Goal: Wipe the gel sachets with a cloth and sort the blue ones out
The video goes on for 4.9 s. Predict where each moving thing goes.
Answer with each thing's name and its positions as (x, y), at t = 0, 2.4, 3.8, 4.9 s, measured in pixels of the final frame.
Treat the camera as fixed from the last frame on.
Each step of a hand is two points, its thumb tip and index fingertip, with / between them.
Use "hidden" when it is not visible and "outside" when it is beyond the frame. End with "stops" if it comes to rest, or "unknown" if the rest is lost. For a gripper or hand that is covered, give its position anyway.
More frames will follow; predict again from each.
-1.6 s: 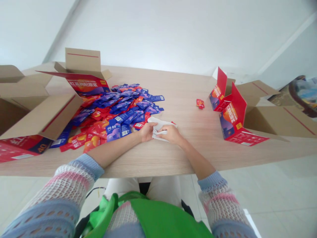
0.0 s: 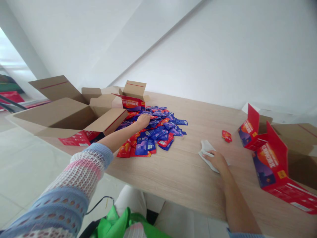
white cloth: (208, 153) (223, 152) (190, 144) (191, 153)
right hand: (204, 154)/(206, 154) (224, 151)/(227, 152) (186, 149)/(190, 149) (192, 169)/(188, 163)

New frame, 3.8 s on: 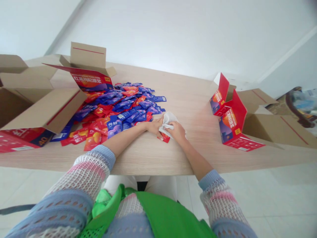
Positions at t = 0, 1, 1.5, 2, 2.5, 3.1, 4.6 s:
white cloth: (168, 122) (169, 130) (184, 118) (167, 127) (176, 125) (169, 131) (167, 141)
right hand: (165, 127)/(168, 126) (171, 144)/(167, 140) (186, 121)/(185, 116) (166, 139)/(162, 137) (175, 124)/(174, 121) (176, 143)/(168, 142) (162, 136)/(166, 131)

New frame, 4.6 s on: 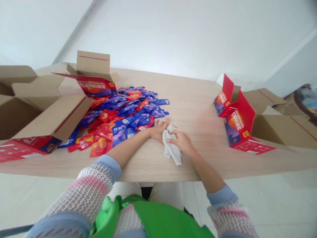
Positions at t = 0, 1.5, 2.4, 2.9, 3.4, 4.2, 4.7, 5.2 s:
white cloth: (171, 145) (179, 131) (182, 145) (181, 136) (179, 141) (178, 141) (186, 136) (181, 136)
red gel sachet: hidden (171, 135) (171, 131) (172, 136) (170, 133) (170, 127) (173, 134) (172, 131)
left hand: (166, 145)/(169, 118) (168, 145)/(171, 124) (169, 144)/(174, 124) (169, 145)/(173, 124) (168, 146)/(172, 125) (168, 145)/(174, 123) (168, 144)/(172, 124) (166, 142)/(172, 122)
right hand: (167, 140)/(170, 134) (179, 125)/(182, 123) (177, 145)/(174, 141) (176, 128)/(178, 129) (169, 134)/(171, 133) (171, 141)/(175, 141) (181, 128)/(184, 127) unknown

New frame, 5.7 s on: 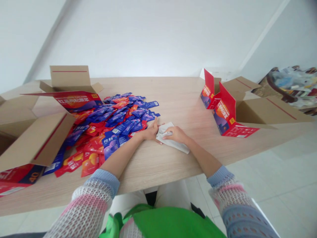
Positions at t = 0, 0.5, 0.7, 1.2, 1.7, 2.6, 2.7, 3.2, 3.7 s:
white cloth: (169, 137) (183, 129) (181, 130) (178, 128) (165, 137) (174, 132) (168, 135) (175, 131) (170, 135)
red gel sachet: (161, 134) (168, 135) (167, 135) (160, 127) (161, 128) (163, 131) (160, 133) (166, 133) (162, 135)
left hand: (163, 145)/(159, 118) (163, 140)/(162, 118) (167, 135)/(161, 117) (155, 130)/(156, 126) (160, 135)/(163, 132) (162, 131)/(165, 130) (161, 134)/(164, 130) (161, 134)/(165, 130) (159, 136)/(165, 130)
right hand: (164, 136)/(165, 133) (179, 124)/(183, 122) (179, 125)/(183, 122) (175, 122)/(176, 120) (161, 134)/(161, 130) (173, 125)/(173, 117) (167, 127)/(170, 120) (173, 124)/(174, 123) (166, 128)/(166, 126)

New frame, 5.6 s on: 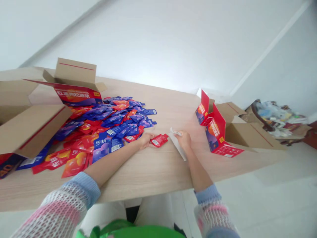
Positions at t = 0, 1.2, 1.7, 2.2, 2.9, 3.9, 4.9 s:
white cloth: (177, 142) (173, 143) (167, 140) (159, 139) (174, 139) (161, 146) (160, 144)
red gel sachet: (159, 140) (159, 140) (158, 140) (160, 133) (159, 138) (161, 139) (163, 136)
left hand: (157, 135)/(161, 136) (158, 140)/(161, 139) (157, 136)/(160, 137) (157, 139)/(159, 137) (157, 143)/(162, 139) (153, 144)/(158, 142) (153, 144)/(159, 139)
right hand: (174, 134)/(174, 133) (169, 140)/(167, 138) (164, 137)/(162, 133) (162, 146)/(153, 145) (173, 140)/(167, 139) (157, 140)/(157, 137) (159, 139)/(159, 137)

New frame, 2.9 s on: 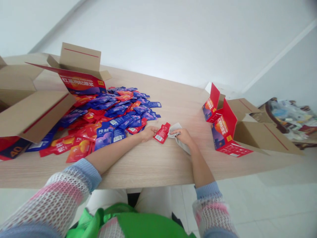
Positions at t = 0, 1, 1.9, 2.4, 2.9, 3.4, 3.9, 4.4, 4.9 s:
white cloth: (177, 135) (163, 141) (163, 139) (175, 135) (162, 137) (170, 133) (166, 134) (163, 141) (172, 137)
left hand: (159, 138)/(165, 134) (155, 138)/(160, 136) (155, 138)/(162, 133) (157, 137)/(163, 133) (158, 136)/(162, 133) (159, 134)/(160, 127) (161, 133)/(161, 127) (158, 136)/(164, 131) (158, 137)/(163, 134)
right hand: (176, 136)/(170, 134) (160, 135)/(160, 132) (161, 134)/(161, 131) (175, 128)/(177, 128) (161, 134)/(161, 132) (168, 127)/(170, 127) (161, 130)/(163, 129) (157, 140)/(161, 140) (169, 128)/(173, 128)

